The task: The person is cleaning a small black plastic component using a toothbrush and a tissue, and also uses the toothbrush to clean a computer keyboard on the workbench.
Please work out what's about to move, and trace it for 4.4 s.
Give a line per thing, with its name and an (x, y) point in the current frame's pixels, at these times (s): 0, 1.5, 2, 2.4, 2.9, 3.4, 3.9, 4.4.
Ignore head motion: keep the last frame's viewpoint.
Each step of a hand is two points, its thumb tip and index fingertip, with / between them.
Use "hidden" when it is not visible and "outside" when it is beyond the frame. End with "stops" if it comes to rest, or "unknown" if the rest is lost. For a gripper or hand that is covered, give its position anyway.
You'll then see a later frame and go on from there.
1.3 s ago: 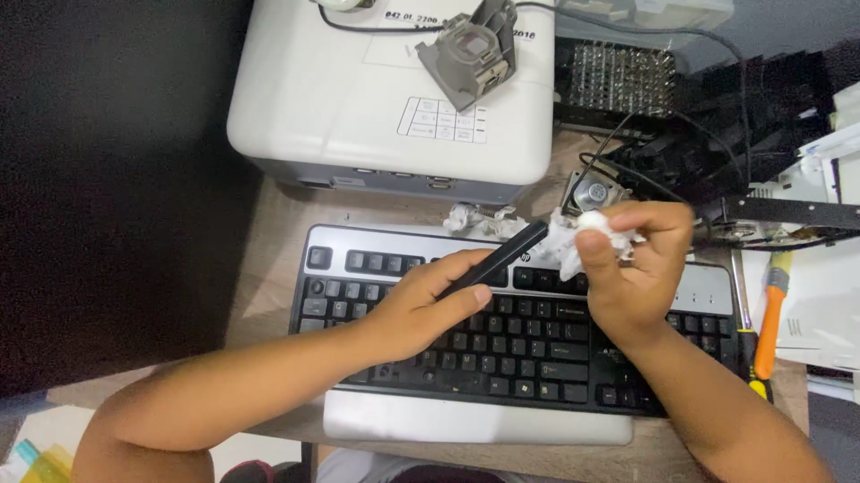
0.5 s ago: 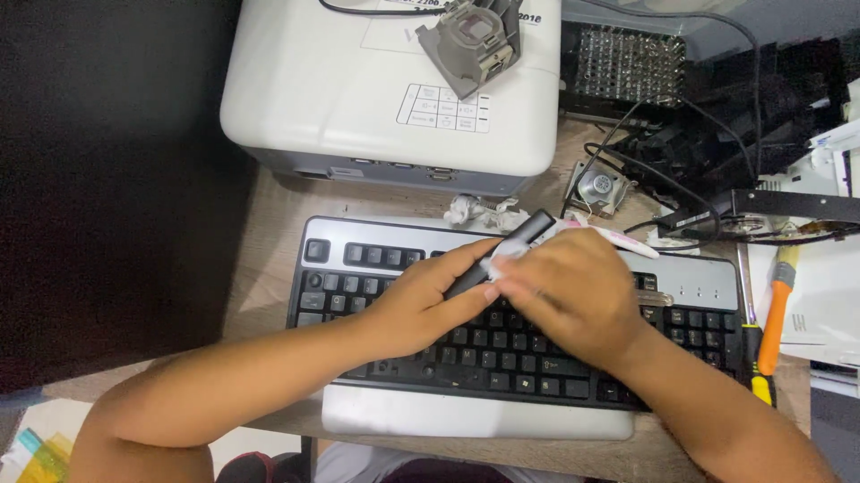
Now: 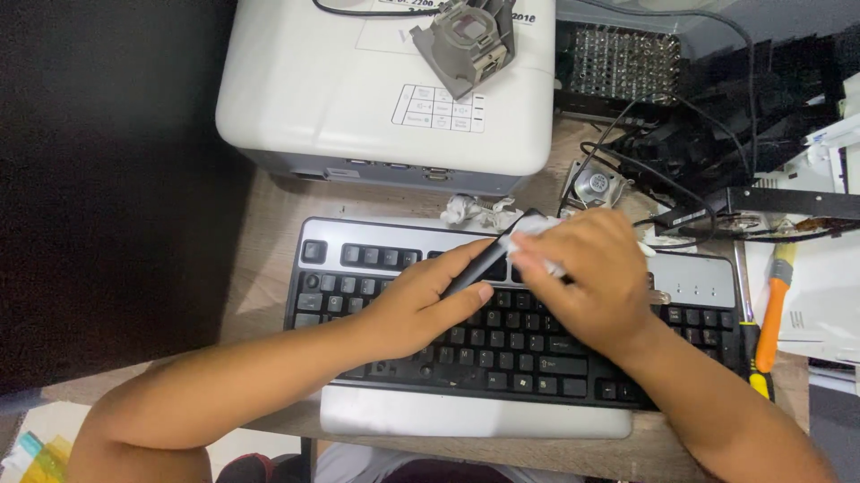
black plastic spacebar key: (489, 255) (495, 257) (494, 254) (485, 259) (490, 226) (486, 253) (456, 441) (365, 432)
crumpled white tissue: (532, 236) (513, 260) (510, 261) (560, 223) (562, 188) (555, 193) stops
left hand: (483, 289)/(501, 243) (484, 289)/(505, 246) (490, 290)/(507, 241) (486, 283)/(494, 245) (466, 272)/(477, 217) (465, 266)/(483, 227) outside/(388, 416) (326, 427)/(352, 406)
right hand: (513, 256)/(517, 246) (499, 278)/(501, 267) (499, 277)/(502, 263) (539, 234)/(547, 214) (581, 180)/(594, 157) (505, 256)/(494, 224) (481, 465)/(463, 423) (489, 420)/(477, 362)

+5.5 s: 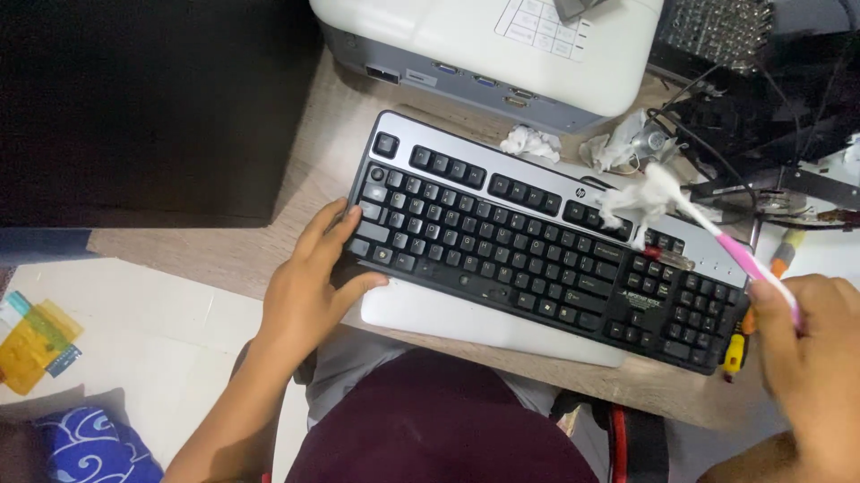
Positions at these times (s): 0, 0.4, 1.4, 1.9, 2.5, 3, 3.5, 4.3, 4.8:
pink and white toothbrush: (732, 247) (574, 301) (574, 327) (572, 336) (546, 321) (513, 301) (527, 300) (520, 304) (512, 302)
twisted white tissue scrap: (634, 203) (646, 182) stops
right hand: (761, 286)/(766, 313) (617, 329)/(596, 309) (611, 364)/(582, 322) (612, 369)/(579, 329) (579, 342)/(546, 312) (553, 336)/(524, 300) (563, 325)/(528, 290) (560, 332)/(523, 296) (546, 333)/(514, 297)

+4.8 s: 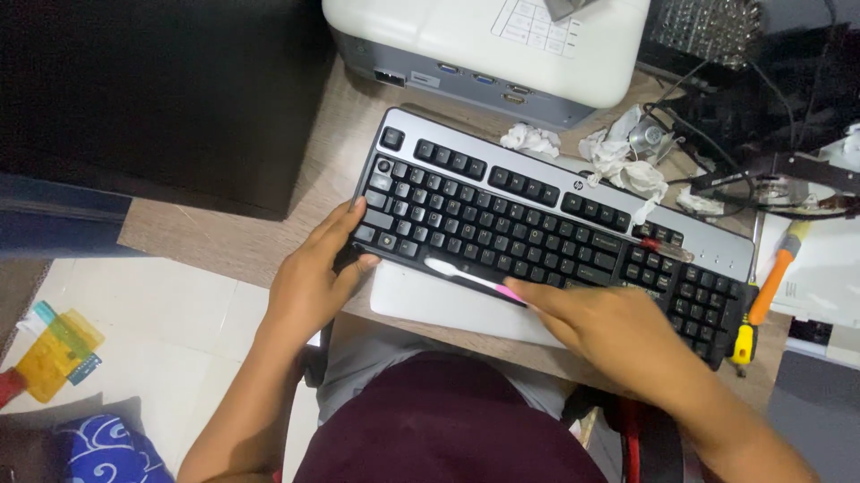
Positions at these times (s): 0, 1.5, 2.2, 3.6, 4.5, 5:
pink and white toothbrush: (507, 290) (579, 320) (561, 313) (550, 299) (569, 308) (583, 302)
right hand: (539, 318)/(507, 284) (618, 345)/(587, 314) (598, 333)/(563, 305) (577, 319)/(552, 293) (601, 323)/(572, 305) (620, 321)/(593, 294)

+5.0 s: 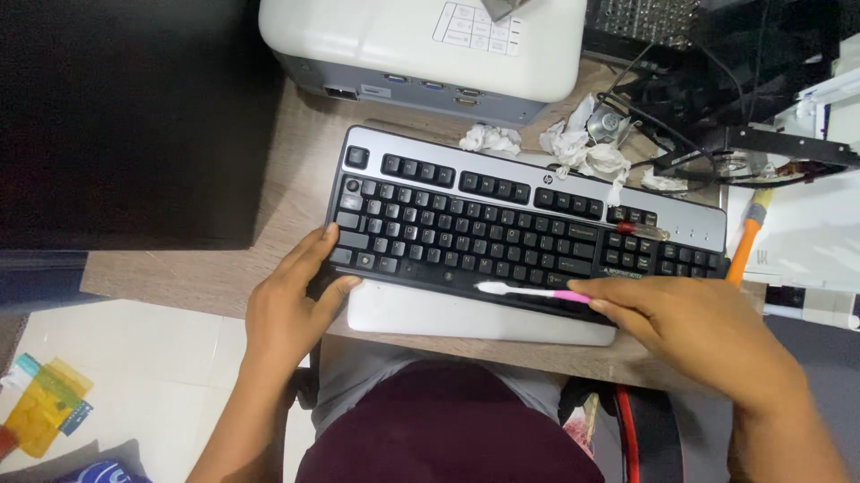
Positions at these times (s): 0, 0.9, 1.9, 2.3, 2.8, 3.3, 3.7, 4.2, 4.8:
pink and white toothbrush: (563, 295) (480, 293) (529, 294) (491, 296) (500, 296) (557, 299) (480, 282) (556, 310) (571, 221)
left hand: (355, 281)/(335, 227) (355, 279)/(333, 227) (356, 281)/(336, 228) (356, 279)/(336, 227) (355, 280)/(337, 228) (356, 281)/(336, 229) (356, 279)/(337, 228) (355, 280)/(337, 228) (345, 278)/(316, 217)
right hand: (600, 310)/(572, 286) (506, 310)/(489, 284) (553, 306)/(540, 289) (511, 307)/(497, 288) (521, 307)/(507, 289) (582, 308)/(563, 295) (503, 290)/(493, 277) (582, 324)/(570, 314) (594, 239)/(574, 226)

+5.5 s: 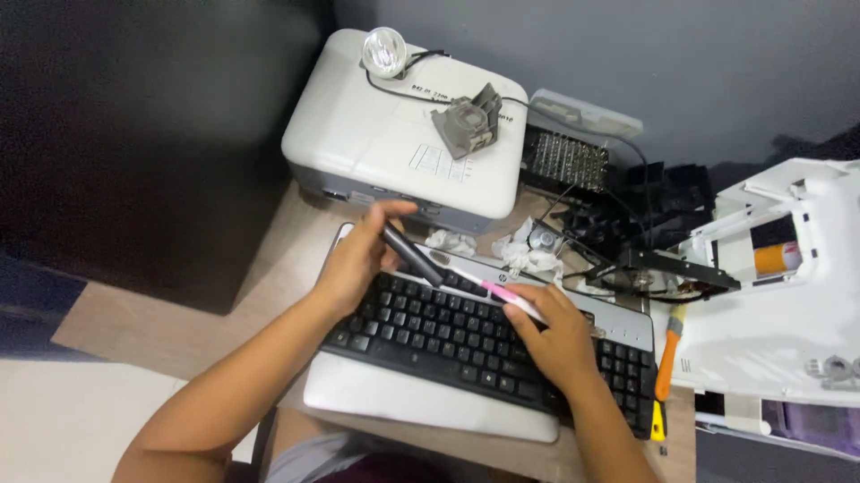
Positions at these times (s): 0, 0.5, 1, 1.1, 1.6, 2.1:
black plastic spacebar key: (411, 254) (458, 288) (478, 297) (478, 303) (477, 305) (458, 319)
left hand: (374, 209)/(412, 203) (438, 279)/(440, 264) (452, 301)/(456, 285) (455, 307)/(462, 290) (450, 311)/(460, 279) (457, 338)/(476, 328)
right hand: (508, 307)/(509, 289) (512, 310)/(510, 290) (519, 310)/(519, 290) (513, 314)/(514, 290) (496, 332)/(503, 312) (461, 375)/(484, 356)

